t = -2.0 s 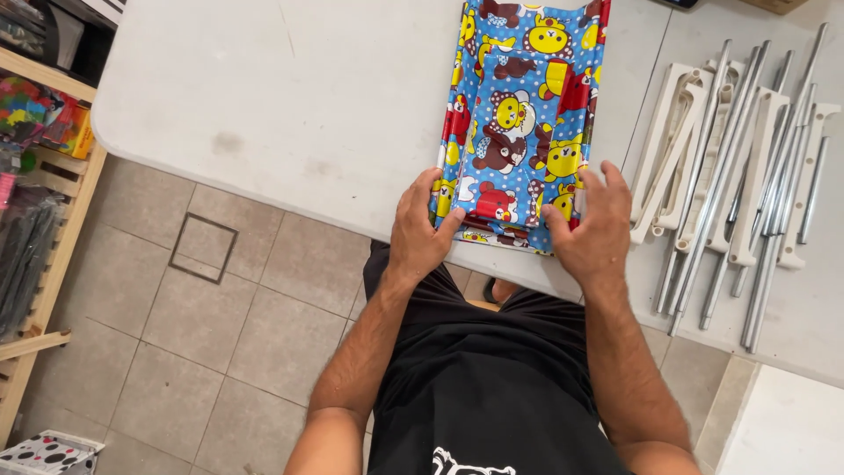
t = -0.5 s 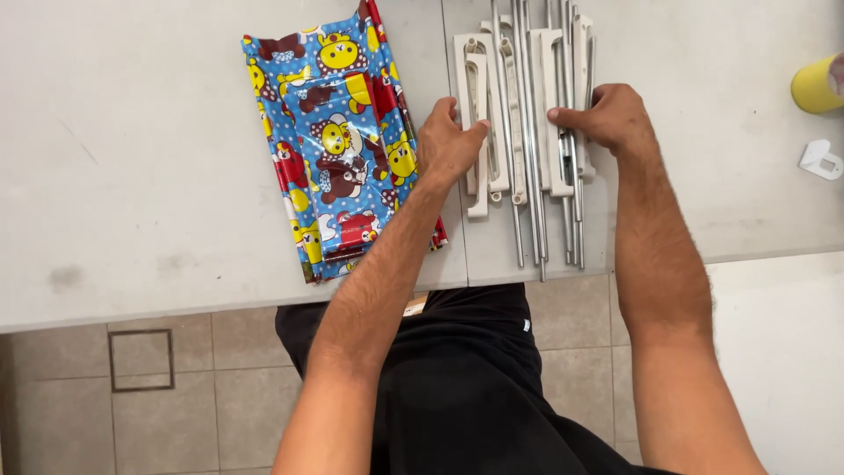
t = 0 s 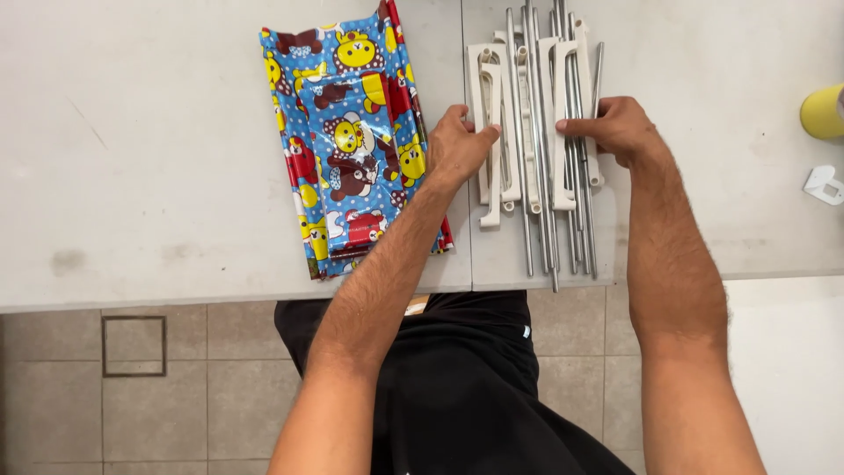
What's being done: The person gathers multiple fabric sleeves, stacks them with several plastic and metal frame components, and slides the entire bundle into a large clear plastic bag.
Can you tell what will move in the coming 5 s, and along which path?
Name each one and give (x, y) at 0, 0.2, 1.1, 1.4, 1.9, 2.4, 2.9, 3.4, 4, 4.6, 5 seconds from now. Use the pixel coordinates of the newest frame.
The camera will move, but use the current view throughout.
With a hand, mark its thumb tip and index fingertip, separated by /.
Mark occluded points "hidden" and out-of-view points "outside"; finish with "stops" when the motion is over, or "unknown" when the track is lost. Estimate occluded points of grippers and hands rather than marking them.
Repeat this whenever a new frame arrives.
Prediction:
bundle of metal rods and white plastic brackets: (538, 129) (536, 131) (525, 144) (523, 145) (513, 145) (451, 136) (361, 137) (367, 139) (363, 152) (366, 145) (367, 145)
short metal rod: (597, 86) (596, 81) (581, 61) stops
left hand: (494, 129)/(462, 109) (498, 129)/(472, 120) (514, 139)/(483, 119) (511, 140)/(482, 110) (503, 139)/(473, 110) (408, 134)/(387, 95) (322, 131)/(320, 108) (331, 136)/(292, 104) (437, 304)/(429, 267) (445, 287)/(448, 282) (417, 281)/(426, 274)
right hand: (554, 129)/(577, 128) (537, 132)/(569, 130) (509, 147)/(529, 133) (499, 147)/(517, 133) (483, 163)/(500, 144) (410, 160)/(427, 112) (340, 138)/(360, 113) (358, 145)/(384, 100) (430, 207)/(442, 157) (424, 213)/(435, 162) (428, 211)/(440, 165)

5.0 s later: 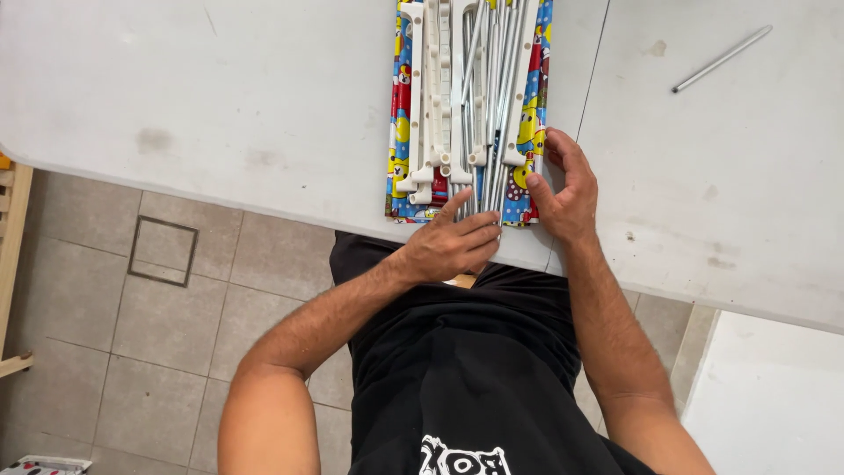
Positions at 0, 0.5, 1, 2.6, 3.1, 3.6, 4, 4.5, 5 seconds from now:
short metal rod: (721, 59) (721, 59) (640, 95) hidden hidden hidden hidden hidden hidden
large clear plastic bag: hidden hidden hidden hidden hidden (667, 162) (219, 41) (205, 49) (222, 99)
left hand: (491, 247)/(499, 243) (455, 220)/(454, 192) (386, 178)/(373, 149) (396, 175)/(378, 152) (429, 173)/(400, 131) (539, 67)/(567, 52) (335, 5)/outside (258, 26)/(271, 36) (358, 198)/(330, 176)
right hand: (530, 176)/(549, 134) (639, 107)/(696, 73) (643, 99)/(658, 86) unknown

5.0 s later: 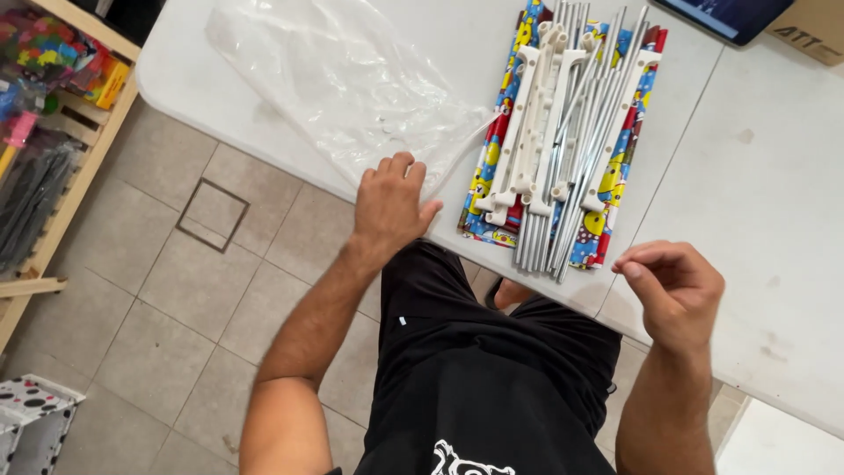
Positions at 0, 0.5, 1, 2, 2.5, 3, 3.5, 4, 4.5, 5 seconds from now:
large clear plastic bag: (350, 86) (372, 95) (361, 93) (362, 98) (370, 101) (357, 98) (357, 98) (348, 93) (363, 78) (363, 78)
left hand: (439, 201)/(419, 175) (437, 208)/(421, 211) (414, 168)/(413, 176) (404, 201)/(404, 183) (394, 214)/(389, 194) (410, 202)/(407, 204) (434, 200)/(423, 208) (386, 177)/(390, 159) (473, 201)/(467, 185) (496, 180)/(472, 161)
right hand: (626, 264)/(634, 261) (445, 203)/(439, 198) (447, 219)/(453, 212) (430, 184)/(428, 183) (429, 184)/(432, 183) (428, 208)/(428, 204) (410, 202)/(404, 179) (412, 183)/(401, 168) (622, 179)/(658, 157) (607, 147)/(626, 155)

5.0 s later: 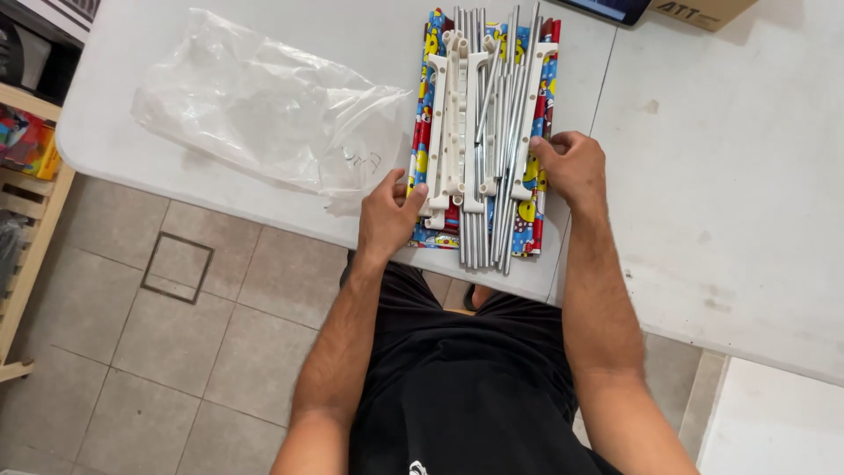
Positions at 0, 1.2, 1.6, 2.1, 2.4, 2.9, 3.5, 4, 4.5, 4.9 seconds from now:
stack of cartoon-print fabric sleeves: (483, 135) (484, 130) (498, 126) (545, 156) (512, 192) (509, 171) (492, 201) (476, 195) (469, 187) (466, 188)
bundle of metal rods and white plastic brackets: (483, 135) (498, 115) (514, 110) (554, 131) (505, 156) (506, 186) (486, 176) (478, 171) (472, 171) (473, 165)
large clear plastic bag: (277, 112) (277, 112) (277, 112) (270, 117) (255, 123) (236, 140) (270, 123) (261, 122) (267, 145) (332, 116)
left hand: (426, 187)/(405, 173) (519, 218)/(501, 155) (476, 222)/(477, 191) (341, 166)/(352, 145) (382, 168)/(376, 125) (379, 161)/(386, 126) (404, 177)/(417, 168) (400, 179)/(406, 164) (434, 181)/(430, 179) (435, 209)/(437, 205)
right hand: (527, 139)/(550, 143) (478, 136)/(515, 92) (494, 137)/(521, 82) (557, 159)/(565, 73) (528, 193)/(510, 111) (483, 188)/(456, 145) (492, 196)/(472, 135) (475, 206)/(471, 136) (463, 193)/(447, 129) (464, 187)/(473, 141)

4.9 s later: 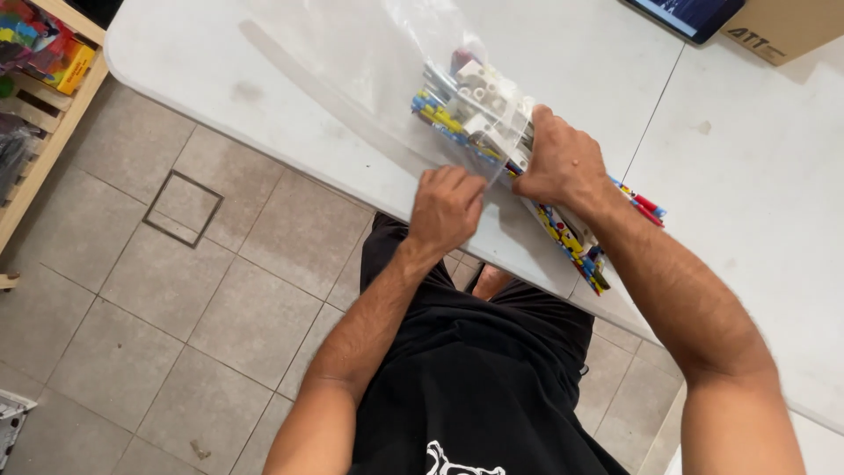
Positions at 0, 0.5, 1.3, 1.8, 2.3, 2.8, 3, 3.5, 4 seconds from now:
stack of cartoon-print fabric sleeves: (521, 174) (510, 175) (487, 156) (490, 143) (493, 150) (493, 148) (493, 150) (493, 134) (473, 130)
bundle of metal rods and white plastic brackets: (534, 153) (526, 153) (499, 137) (493, 153) (492, 142) (517, 129) (518, 130) (520, 117) (502, 111)
large clear plastic bag: (402, 77) (373, 83) (340, 66) (325, 93) (383, 74) (444, 49) (439, 45) (456, 54) (449, 68)
left hand: (479, 191)/(482, 188) (502, 188)/(498, 184) (499, 156)/(490, 157) (478, 83)/(476, 80) (565, 102)/(554, 116) (476, 162)/(452, 144) (483, 145)/(454, 122) (480, 152)/(467, 161) (485, 195)/(471, 174)
right hand: (516, 175)/(534, 130) (512, 201)/(530, 122) (524, 183)/(543, 153) (537, 176)/(533, 141) (547, 188)/(550, 179) (520, 189)/(547, 170) (513, 186)/(538, 167) (510, 178)/(535, 159) (496, 178)/(519, 169)

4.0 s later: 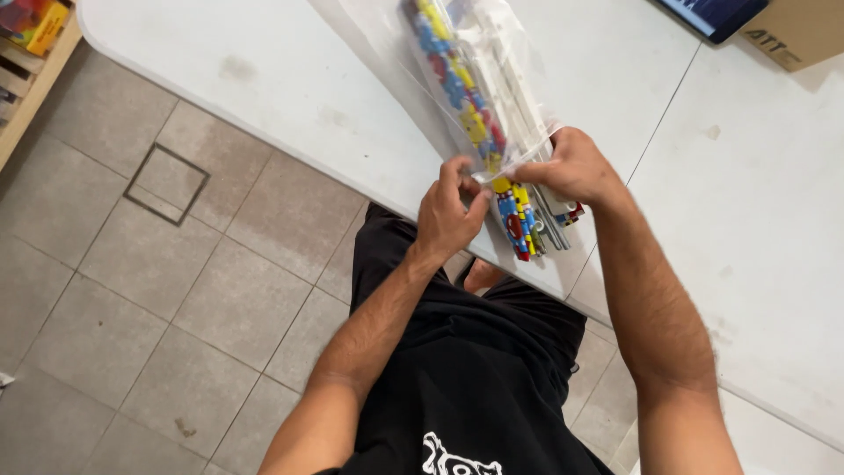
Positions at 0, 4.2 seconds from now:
stack of cartoon-print fabric sleeves: (477, 127) (486, 63)
bundle of metal rods and white plastic brackets: (509, 108) (543, 34)
large clear plastic bag: (455, 59) (541, 50)
left hand: (486, 195)/(472, 172) outside
right hand: (499, 179)/(522, 170) outside

